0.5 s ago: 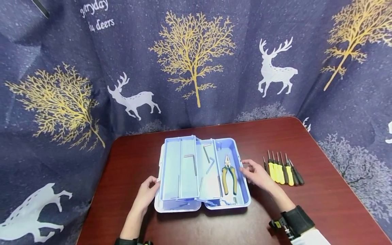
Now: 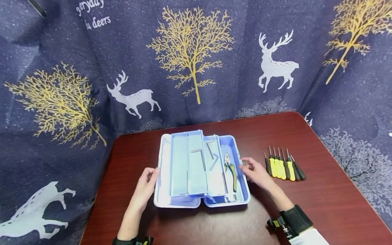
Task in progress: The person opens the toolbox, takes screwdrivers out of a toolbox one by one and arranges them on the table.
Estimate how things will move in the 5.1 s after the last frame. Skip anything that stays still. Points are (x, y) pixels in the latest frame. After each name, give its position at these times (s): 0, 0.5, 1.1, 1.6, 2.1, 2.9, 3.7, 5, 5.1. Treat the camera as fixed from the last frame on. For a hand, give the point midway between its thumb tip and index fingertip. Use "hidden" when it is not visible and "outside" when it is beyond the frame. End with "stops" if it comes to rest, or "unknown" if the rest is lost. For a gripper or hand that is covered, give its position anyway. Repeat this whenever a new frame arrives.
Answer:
white and blue plastic toolbox with pink handle: (202, 170) (204, 169) (206, 168) (210, 167) (214, 165) (213, 170) stops
left hand: (157, 173) (161, 168) (166, 168) (173, 168) (185, 166) (199, 168) (207, 170) stops
right hand: (240, 164) (240, 164) (243, 165) (242, 168) (241, 167) (232, 170) (235, 170) (234, 163) (234, 163)

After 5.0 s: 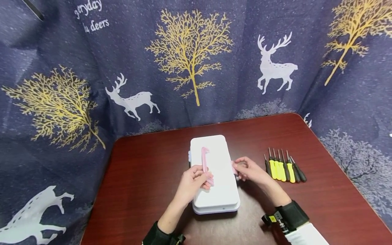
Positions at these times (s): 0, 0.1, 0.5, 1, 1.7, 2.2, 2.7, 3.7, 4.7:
white and blue plastic toolbox with pink handle: (214, 174) (214, 174) (213, 174) (213, 175) (213, 174) (213, 175) (213, 175) (211, 168) (207, 157)
left hand: (209, 174) (209, 174) (208, 174) (210, 174) (219, 182) (193, 194) (195, 213) (175, 172) (178, 167)
right hand: (234, 165) (233, 165) (232, 167) (230, 168) (230, 168) (230, 153) (222, 139) (242, 163) (240, 166)

